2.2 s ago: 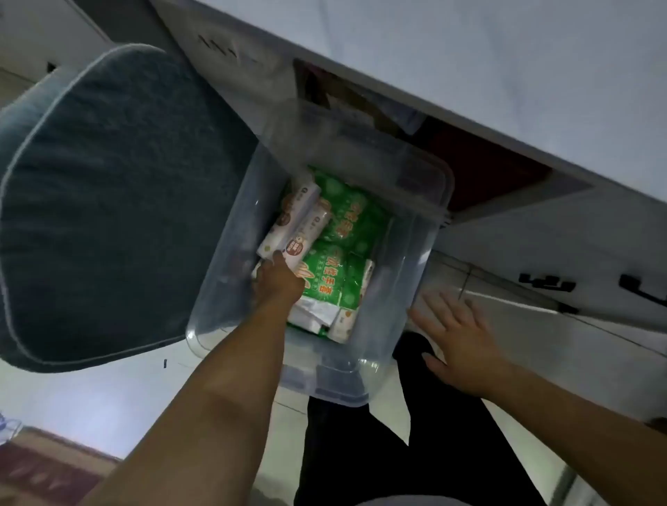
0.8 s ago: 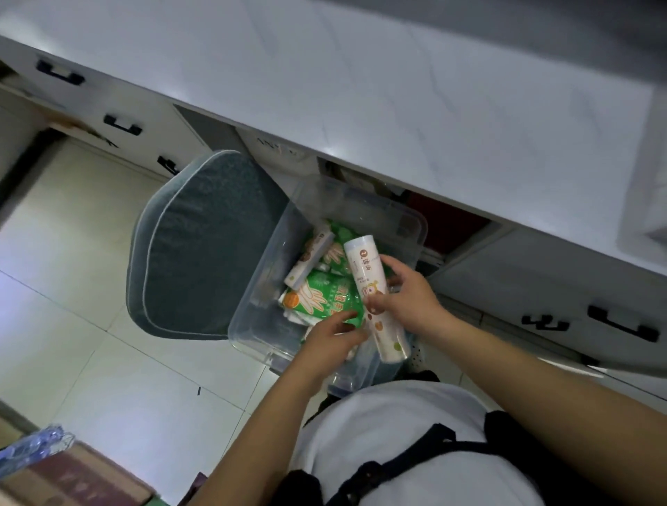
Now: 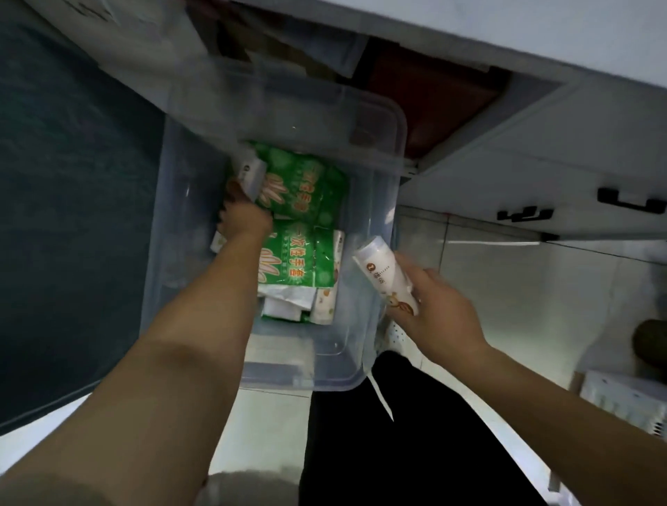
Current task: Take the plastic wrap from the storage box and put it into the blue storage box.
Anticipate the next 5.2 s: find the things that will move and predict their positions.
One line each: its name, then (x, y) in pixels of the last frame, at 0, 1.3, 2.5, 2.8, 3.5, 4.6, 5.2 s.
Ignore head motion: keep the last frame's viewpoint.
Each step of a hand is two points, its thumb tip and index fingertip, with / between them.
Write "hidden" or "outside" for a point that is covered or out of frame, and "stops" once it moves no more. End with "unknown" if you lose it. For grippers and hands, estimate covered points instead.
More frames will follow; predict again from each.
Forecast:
white printed roll of plastic wrap: (389, 278) outside outside outside outside outside outside
white printed roll of plastic wrap: (240, 198) outside hidden hidden hidden outside outside
left hand: (268, 212)/(230, 184) outside unknown
right hand: (389, 305)/(396, 251) outside outside outside outside outside outside

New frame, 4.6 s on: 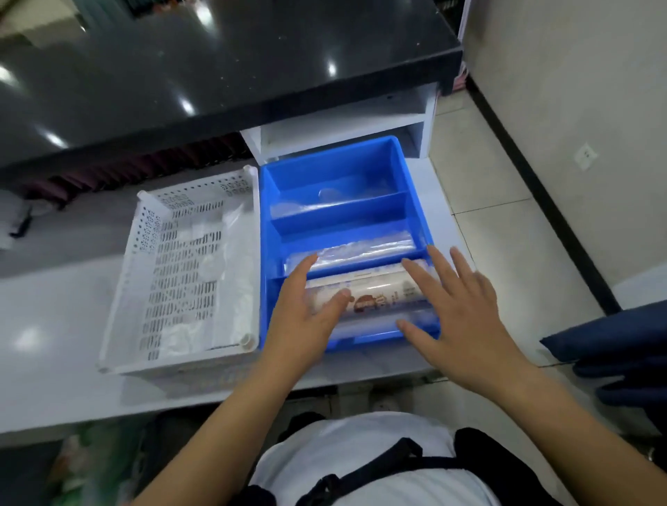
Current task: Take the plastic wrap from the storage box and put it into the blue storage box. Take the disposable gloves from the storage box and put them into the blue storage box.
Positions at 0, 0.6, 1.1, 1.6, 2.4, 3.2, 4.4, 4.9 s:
white printed roll of plastic wrap: (370, 294) (376, 286) (403, 245) stops
left hand: (343, 289)/(318, 251) (299, 265)/(312, 279) (134, 499)/(96, 419) outside outside outside/(88, 483) outside outside
right hand: (395, 320)/(404, 256) (360, 351)/(367, 289) (171, 473)/(176, 368) outside outside outside outside outside

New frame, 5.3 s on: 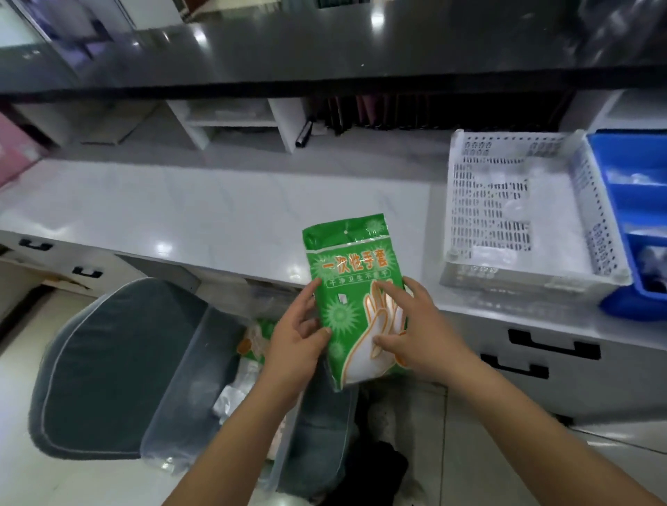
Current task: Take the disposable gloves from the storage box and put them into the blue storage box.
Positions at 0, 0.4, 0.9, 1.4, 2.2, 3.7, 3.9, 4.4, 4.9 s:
green pack of disposable gloves: (357, 300) (342, 217) (343, 224) stops
green pack of disposable gloves: (257, 340) (257, 340) (257, 340) (257, 340) (268, 342) (195, 338) (220, 288) (292, 219) (338, 212)
left hand: (328, 331)/(321, 279) (341, 233)/(325, 208) (335, 240)/(317, 218) (256, 368)/(239, 375) (268, 348)/(265, 359) (170, 317)/(182, 304) (158, 273)/(135, 240) (278, 240)/(266, 230) (317, 229)/(313, 219)
right hand: (373, 335)/(375, 275) (347, 240)/(351, 212) (350, 251)/(349, 220) (318, 378)/(294, 348) (326, 408)/(305, 380) (215, 299)/(210, 311) (234, 260)/(223, 270) (328, 224)/(316, 175) (335, 247)/(341, 205)

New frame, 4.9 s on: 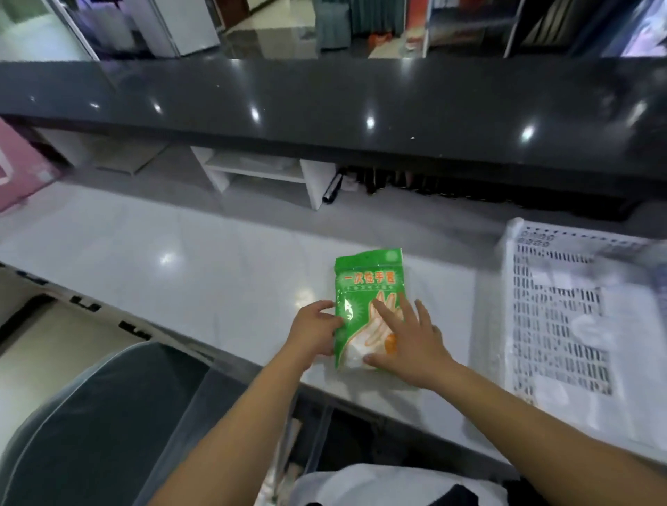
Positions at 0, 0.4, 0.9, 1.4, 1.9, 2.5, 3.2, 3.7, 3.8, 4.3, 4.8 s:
green pack of disposable gloves: (372, 310) (372, 310) (375, 313) (375, 333) (478, 450) outside outside outside outside outside outside
green pack of disposable gloves: (370, 306) (377, 304) (423, 282) (433, 336) outside outside outside outside outside outside outside
left hand: (343, 323)/(338, 305) (351, 311)/(340, 302) (365, 314)/(359, 303) (369, 348)/(344, 324) outside/(456, 473) outside outside outside outside outside outside
right hand: (364, 356)/(374, 299) (362, 349)/(367, 307) (381, 346)/(379, 304) (453, 333)/(454, 290) outside outside outside outside outside outside outside

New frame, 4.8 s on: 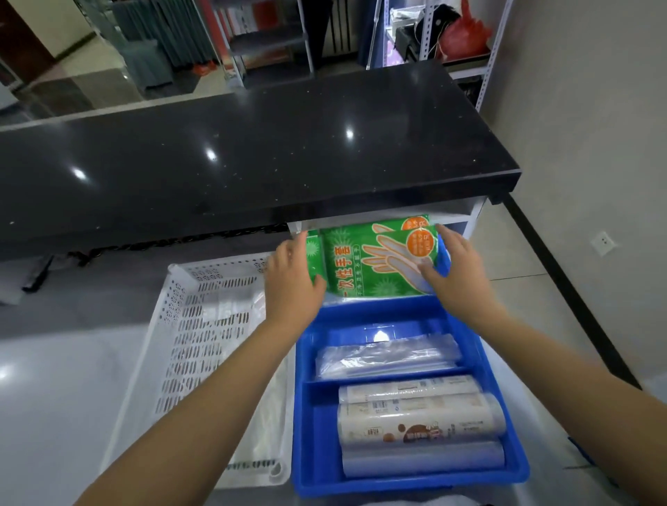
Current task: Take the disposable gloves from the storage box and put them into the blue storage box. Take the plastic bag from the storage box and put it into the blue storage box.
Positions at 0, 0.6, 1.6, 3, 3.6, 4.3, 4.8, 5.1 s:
left hand: (318, 277)/(308, 236) (371, 297)/(354, 256) outside outside outside outside outside outside
right hand: (418, 265)/(433, 229) (400, 292)/(400, 251) outside outside outside outside outside outside

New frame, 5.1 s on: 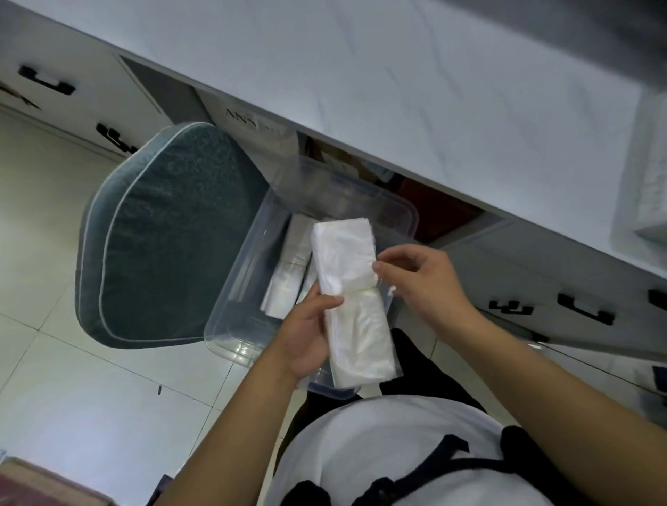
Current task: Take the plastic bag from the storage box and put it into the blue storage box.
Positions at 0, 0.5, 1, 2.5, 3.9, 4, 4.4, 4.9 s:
banded bundle of white plastic bags: (353, 300) (381, 313) (410, 317) outside outside outside outside outside
banded bundle of white plastic bags: (310, 278) (310, 278) (325, 255) (598, 391) outside outside outside outside
left hand: (349, 300)/(354, 266) (339, 306)/(340, 290) (340, 277)/(326, 260) (631, 395)/(630, 368) outside outside outside outside
right hand: (370, 262)/(371, 259) (385, 311)/(384, 303) (415, 332)/(413, 318) (635, 393)/(630, 365) outside outside outside outside

